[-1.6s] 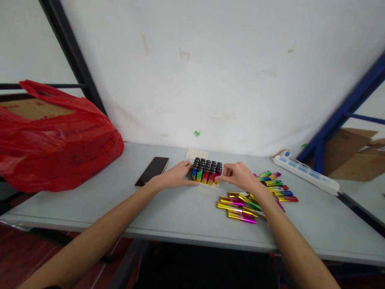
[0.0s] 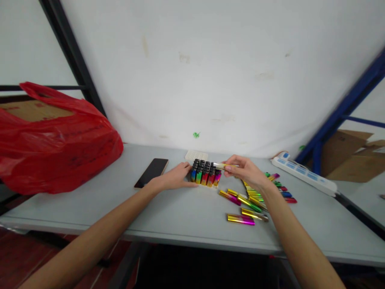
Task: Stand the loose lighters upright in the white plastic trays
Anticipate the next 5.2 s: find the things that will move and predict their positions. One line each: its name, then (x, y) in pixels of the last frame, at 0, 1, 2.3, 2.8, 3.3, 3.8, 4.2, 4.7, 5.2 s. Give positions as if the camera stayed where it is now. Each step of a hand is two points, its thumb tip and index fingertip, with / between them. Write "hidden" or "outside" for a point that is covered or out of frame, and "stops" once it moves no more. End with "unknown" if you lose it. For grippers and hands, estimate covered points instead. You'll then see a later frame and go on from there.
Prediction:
white tray filled with lighters: (205, 177) (205, 177) (205, 177) (218, 170) (228, 162) (226, 158) stops
white plastic slotted tray: (196, 155) (196, 155) (196, 155) (196, 155) (196, 155) (200, 165) (221, 175) (222, 173) (221, 178)
silver and gold lighter: (224, 166) (231, 163) (217, 181) hidden hidden hidden hidden hidden hidden
pink and gold lighter: (245, 176) (245, 176) (245, 176) (245, 176) (247, 173) (246, 174) (245, 175) (239, 172) (239, 159)
left hand: (198, 186)/(196, 172) (198, 186)/(195, 172) (198, 186)/(194, 174) (211, 180)/(204, 169) (220, 170)/(212, 160) (193, 173)/(195, 168) (209, 180)/(213, 176) (214, 177)/(214, 170) (211, 185)/(210, 166)
right hand: (226, 168)/(227, 167) (223, 161)/(232, 173) (215, 182)/(229, 185) (242, 171)/(241, 169) (241, 177)/(241, 176) (241, 179)/(241, 177) (239, 177)/(241, 176) (232, 173)/(234, 173) (233, 158)/(230, 159)

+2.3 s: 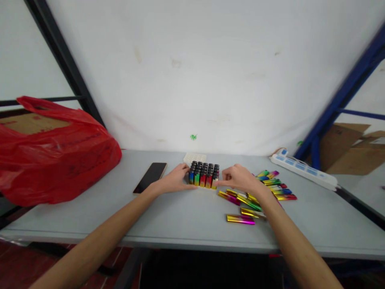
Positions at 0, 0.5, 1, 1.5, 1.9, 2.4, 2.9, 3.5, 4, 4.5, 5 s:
white tray filled with lighters: (203, 180) (216, 171) (225, 162) (221, 158) stops
white plastic slotted tray: (195, 157) (195, 157) (195, 157) (197, 167) (219, 175) (219, 173) (218, 179) stops
pink and gold lighter: (242, 175) (242, 175) (245, 172) (244, 173) (243, 175) (236, 171) (235, 159) (231, 162) (225, 165) (229, 164) (225, 163)
left hand: (197, 188)/(193, 176) (210, 181)/(203, 171) (219, 171)/(211, 161) (191, 176)/(194, 170) (207, 182)/(212, 177) (212, 178)/(213, 171) (210, 186)/(208, 167) (210, 188)/(207, 173) stops
right hand: (214, 183)/(227, 185) (241, 171)/(240, 168) (240, 176)/(239, 176) (239, 178)/(240, 176) (238, 177)/(240, 175) (230, 173)/(233, 172) (230, 158)/(228, 159) (224, 162)/(224, 162) (222, 160)/(217, 159) (220, 160)/(228, 172) (219, 161)/(223, 169)

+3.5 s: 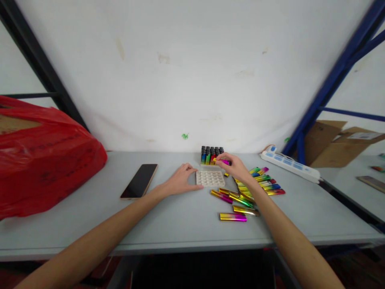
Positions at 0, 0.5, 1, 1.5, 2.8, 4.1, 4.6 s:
pink and gold lighter: (222, 161) (216, 165) (221, 163) (217, 163) (197, 167) stops
pink and gold lighter: (221, 197) (221, 197) (221, 197) (221, 197) (221, 197) (211, 163) (211, 167)
right hand: (216, 161)/(216, 162) (214, 159)/(209, 159) (211, 159)/(220, 171) (210, 160)/(215, 169) (206, 169)/(212, 171) (211, 164)/(211, 158) (204, 166)/(214, 174)

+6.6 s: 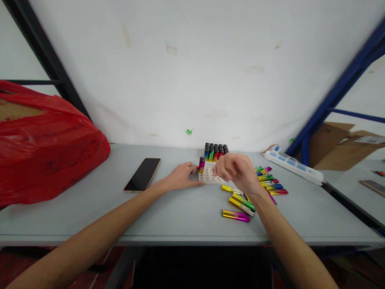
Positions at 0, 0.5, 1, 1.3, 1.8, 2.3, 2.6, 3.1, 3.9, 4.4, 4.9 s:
pink and gold lighter: (236, 216) (236, 216) (236, 216) (236, 216) (232, 196) (233, 181) (228, 157) (220, 158) (213, 162) (202, 164) (201, 166)
left hand: (204, 184)/(199, 173) (204, 184)/(200, 171) (204, 184)/(199, 171) (204, 184)/(198, 173) (204, 184)/(199, 170) (197, 180)/(192, 169) (200, 181)/(194, 170) (202, 182)/(196, 170) (202, 181)/(199, 168) (202, 181)/(198, 169) (202, 181)/(196, 172)

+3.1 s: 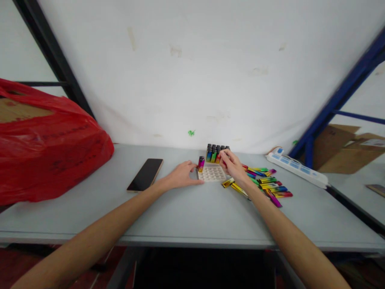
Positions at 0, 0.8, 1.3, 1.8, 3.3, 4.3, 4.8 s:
pink and gold lighter: (223, 160) (215, 164) (204, 166) (203, 168) (202, 167) (202, 167) hidden
silver and gold lighter: (233, 170) (233, 170) (233, 170) (233, 170) (229, 155) (208, 170) (202, 172)
right hand: (220, 152)/(220, 159) (214, 156)/(210, 167) (206, 167)/(205, 164) (202, 168)/(201, 167) (225, 151)/(231, 164) (207, 165)/(213, 173) (201, 171)/(206, 172)

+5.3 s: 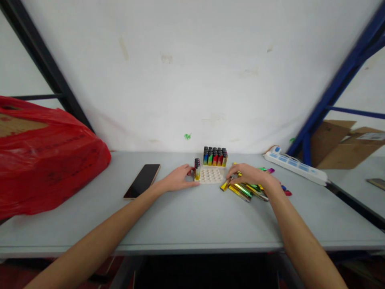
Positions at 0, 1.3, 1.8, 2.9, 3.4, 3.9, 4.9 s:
white plastic slotted tray: (211, 175) (212, 170) (212, 172) (211, 174) (209, 178) (208, 181) (210, 186)
silver and gold lighter: (227, 184) (225, 158) (222, 159) (194, 175) stops
blue and gold lighter: hidden hidden hidden hidden (248, 169) (231, 157) hidden
left hand: (200, 185)/(194, 176) (203, 186)/(195, 177) (203, 185)/(196, 176) (203, 185)/(197, 176) (198, 187)/(193, 179) (199, 188)/(192, 180) (199, 193)/(194, 181)
right hand: (231, 183)/(227, 181) (215, 159)/(224, 171) (215, 161)/(222, 170) (220, 160)/(223, 166) (250, 172)/(244, 172) (230, 154)/(234, 154) unknown

